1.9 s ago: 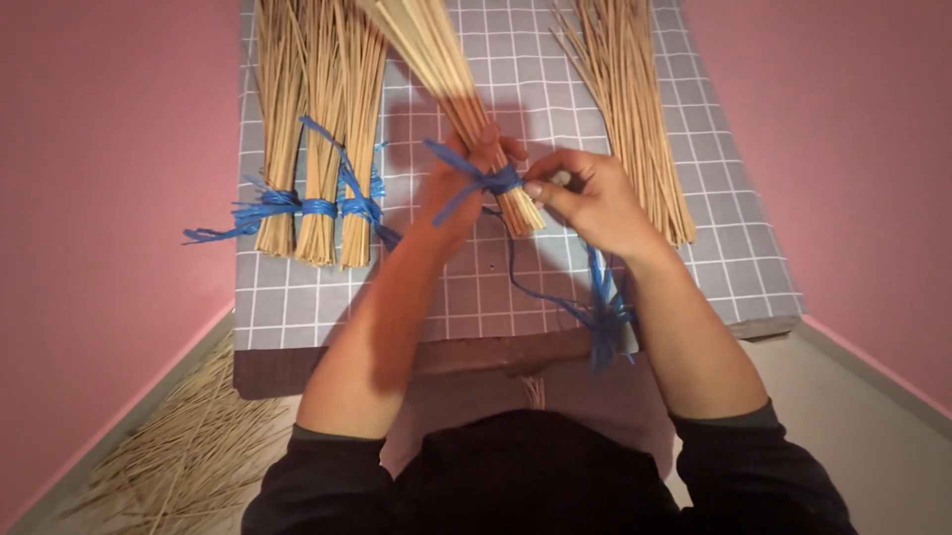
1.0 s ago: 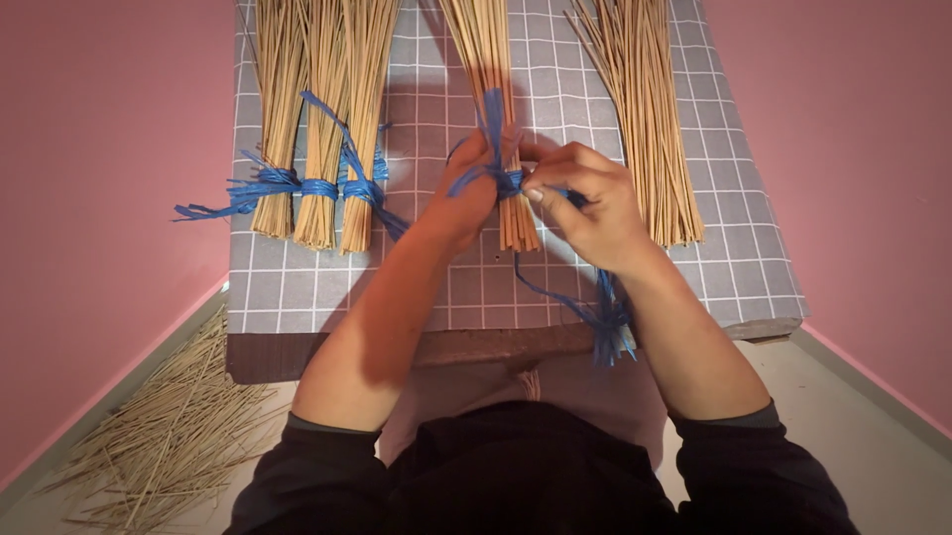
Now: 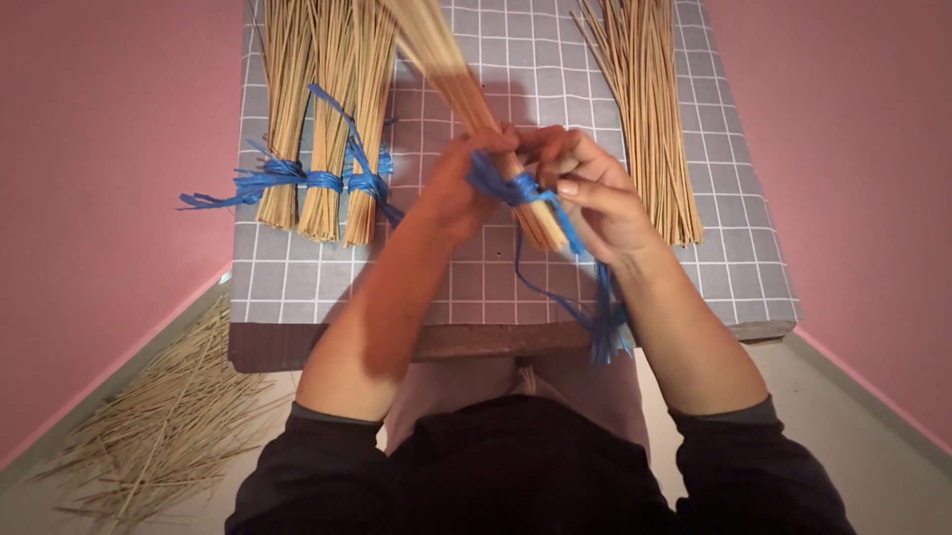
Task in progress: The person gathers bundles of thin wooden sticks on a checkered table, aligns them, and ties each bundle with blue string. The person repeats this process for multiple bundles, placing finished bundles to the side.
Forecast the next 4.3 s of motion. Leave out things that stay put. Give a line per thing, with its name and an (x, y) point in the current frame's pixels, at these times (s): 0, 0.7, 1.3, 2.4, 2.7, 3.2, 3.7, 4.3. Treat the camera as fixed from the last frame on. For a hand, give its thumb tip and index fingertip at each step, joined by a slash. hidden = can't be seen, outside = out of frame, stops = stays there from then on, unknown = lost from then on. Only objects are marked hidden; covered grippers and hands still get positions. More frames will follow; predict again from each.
bundle of thin wooden sticks: (454, 82) (373, 74) (361, 85) (340, 80) (311, 79) (308, 63) (290, 73) (596, 64)
blue plastic string: (519, 189) (496, 188) (497, 200) (499, 185) (511, 188) (512, 200) (525, 216) (567, 185)
left hand: (511, 134)/(517, 142) (485, 113)/(475, 155) (500, 136)/(527, 102) (482, 117)/(496, 91) (463, 108)/(480, 88) (461, 111)/(466, 84) (412, 99)/(435, 75) (550, 197)/(544, 117)
right hand: (557, 188)/(546, 163) (634, 115)/(594, 117) (543, 202)/(523, 157) (495, 196)/(493, 132) (507, 203)/(505, 149) (494, 204)/(500, 161) (547, 206)/(524, 130) (585, 145)/(590, 143)

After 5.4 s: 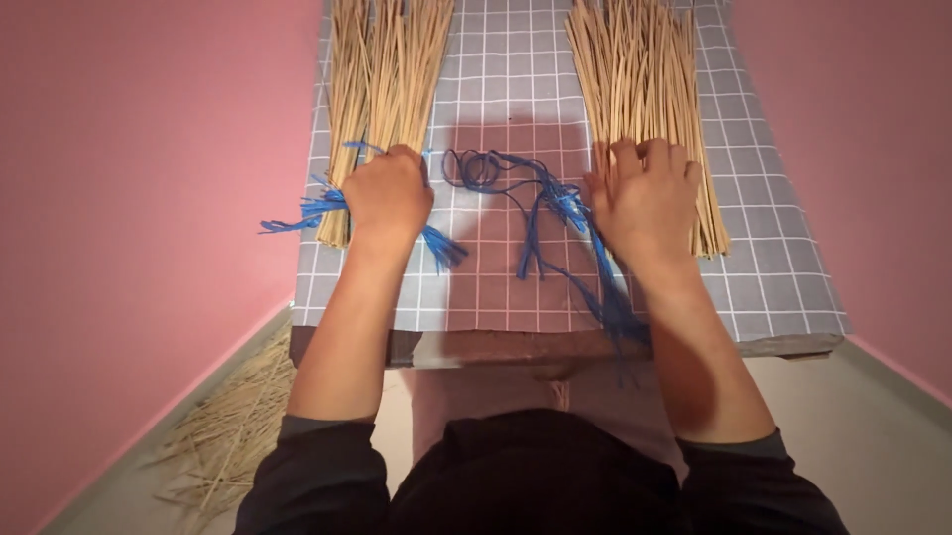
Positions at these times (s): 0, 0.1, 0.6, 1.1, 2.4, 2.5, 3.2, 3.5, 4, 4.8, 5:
bundle of thin wooden sticks: (418, 104) (425, 100) (469, 80) (497, 124) (441, 132) (440, 131) (451, 138) (456, 143) (428, 140) (412, 147) (416, 144)
blue plastic string: (431, 238) (444, 221) (483, 165) (494, 218) (480, 227) (479, 226) (487, 230) (496, 224) (481, 219) (510, 225) (506, 221)
left hand: (417, 182)/(401, 174) (427, 180)/(411, 172) (461, 123)/(487, 73) (503, 159)/(510, 161) (436, 134)/(488, 105) (427, 137)/(486, 106) (421, 146)/(492, 117) (410, 140)/(514, 109) (446, 127)/(501, 115) (450, 135)/(486, 153) (457, 131)/(492, 147)
right hand: (590, 178)/(615, 148) (592, 181)/(615, 153) (610, 167)/(623, 148) (526, 218)/(507, 191) (527, 235)/(525, 229) (524, 236)/(522, 229) (525, 234)/(519, 221) (556, 217)/(558, 202) (701, 177)/(600, 171) (619, 121)/(595, 134) (530, 203)/(538, 213)

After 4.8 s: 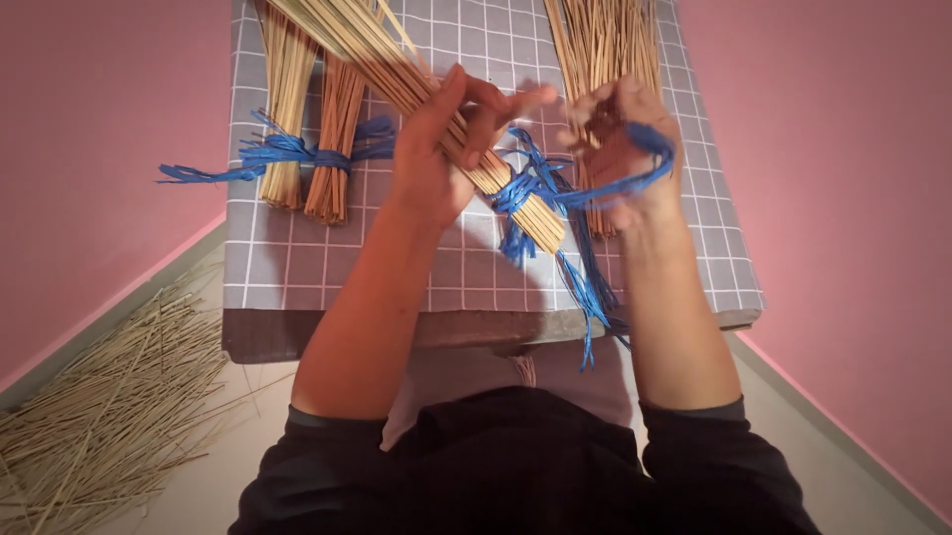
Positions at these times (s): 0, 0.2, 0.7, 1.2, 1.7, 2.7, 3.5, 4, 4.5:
bundle of thin wooden sticks: (405, 82) (407, 79) (388, 76) (293, 69) (380, 27) (697, 78) (656, 73) (660, 80) (660, 80)
bundle of thin wooden sticks: (342, 89) (342, 89) (342, 89) (342, 89) (342, 89) (342, 89) (342, 89) (342, 89) (391, 35)
blue plastic string: (516, 192) (512, 188) (503, 179) (517, 213) (533, 243) (501, 223) (465, 177) stops
left hand: (450, 73)/(497, 102) (458, 69)/(500, 96) (434, 60)/(470, 88) (310, 38)/(361, 74) (511, 119)/(528, 127) (567, 155)/(566, 124) (497, 479)/(484, 476) (506, 467)/(487, 461) (416, 151)/(391, 99)
right hand: (633, 83)/(601, 96) (528, 168)/(534, 180) (476, 190)/(476, 140) (526, 159)/(529, 99) (510, 188)/(509, 167) (678, 113)/(704, 117) (607, 132)/(666, 92) (624, 119)/(660, 122) (661, 128)/(693, 112)

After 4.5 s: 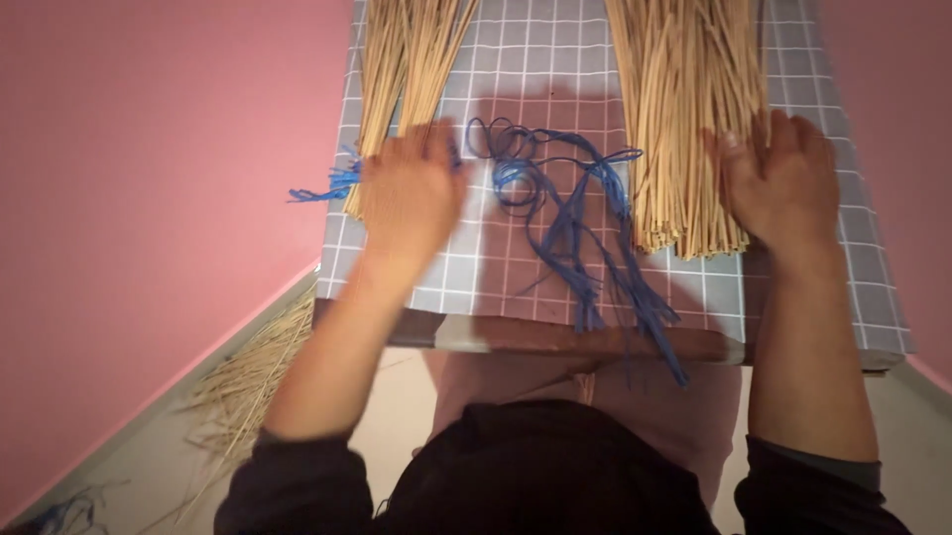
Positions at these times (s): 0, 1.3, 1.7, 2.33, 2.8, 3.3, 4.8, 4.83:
bundle of thin wooden sticks: (422, 82) (564, 89) (554, 88) (578, 100) (591, 114) (552, 114) (489, 103) (489, 103)
blue plastic string: hidden (558, 195) (550, 203) (554, 212) (552, 223) (523, 217) (528, 224) (528, 224)
left hand: (468, 172)/(446, 128) (555, 116)/(586, 108) (548, 125)/(570, 121) (555, 145)/(579, 125) (562, 144)/(600, 147) (547, 130)/(578, 121) (528, 139)/(553, 126) (530, 140)/(554, 125)
right hand: (731, 140)/(778, 120) (607, 205)/(636, 165) (579, 213)/(580, 198) (571, 222)/(561, 187) (582, 228)/(582, 220) (710, 223)/(633, 217) (564, 174)/(564, 153) (574, 170)/(568, 150)

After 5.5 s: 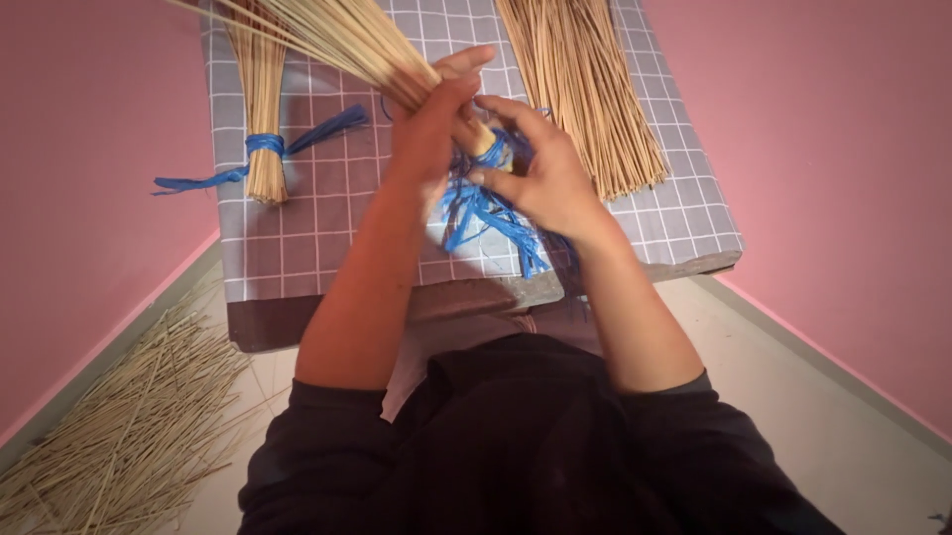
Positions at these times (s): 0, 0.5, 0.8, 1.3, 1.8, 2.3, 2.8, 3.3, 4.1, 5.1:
bundle of thin wooden sticks: (390, 59) (397, 59) (398, 57) (344, 50) (323, 49) (355, 48) (504, 49) (684, 46) (636, 59) (627, 60)
blue plastic string: (492, 155) (486, 162) (494, 166) (475, 163) (488, 164) (482, 219) (482, 219) (481, 205) (487, 206) (504, 196)
left hand: (466, 87)/(482, 62) (464, 88)/(485, 56) (464, 87)/(483, 52) (417, 71)/(428, 30) (391, 55)/(396, 21) (418, 81)/(419, 89) (427, 69)/(501, 46) (520, 147)/(499, 123) (536, 135)/(514, 111) (559, 143)/(531, 97)
right hand: (472, 184)/(480, 97) (470, 191)/(484, 104) (473, 189)/(478, 110) (473, 196)/(471, 138) (465, 182)/(466, 135) (464, 156)/(472, 127) (490, 162)/(486, 125) (682, 123)/(692, 82) (644, 116)/(664, 76) (649, 92)/(652, 81)

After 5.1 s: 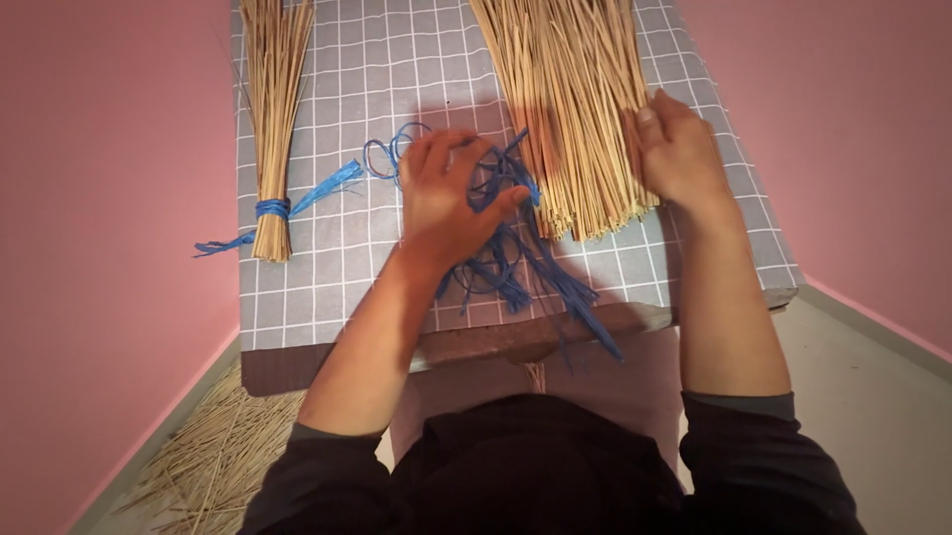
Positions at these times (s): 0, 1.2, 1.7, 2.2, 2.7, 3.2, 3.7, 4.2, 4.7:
bundle of thin wooden sticks: (274, 116) (277, 99) (258, 64) (376, 90) (418, 99) (459, 102) (482, 98) (487, 97) (497, 100)
blue plastic string: (272, 210) (282, 191) (277, 130) (378, 164) (404, 193) (422, 195) (443, 184) (452, 187) (457, 191)
left hand: (524, 191)/(492, 147) (283, 185)/(262, 192) (233, 106)/(279, 60) (301, 125)/(393, 92) (404, 154)/(410, 114) (376, 176)/(447, 123) (467, 214)/(461, 139) (479, 216)/(482, 155) (471, 218)/(470, 142)
right hand: (644, 115)/(654, 98) (673, 102)/(678, 105) (669, 96)/(679, 98) (689, 81)/(686, 84) (424, 221)/(433, 188) (452, 219)/(451, 214) (475, 204)/(466, 198) (476, 203)/(476, 201) (481, 207)/(482, 184)

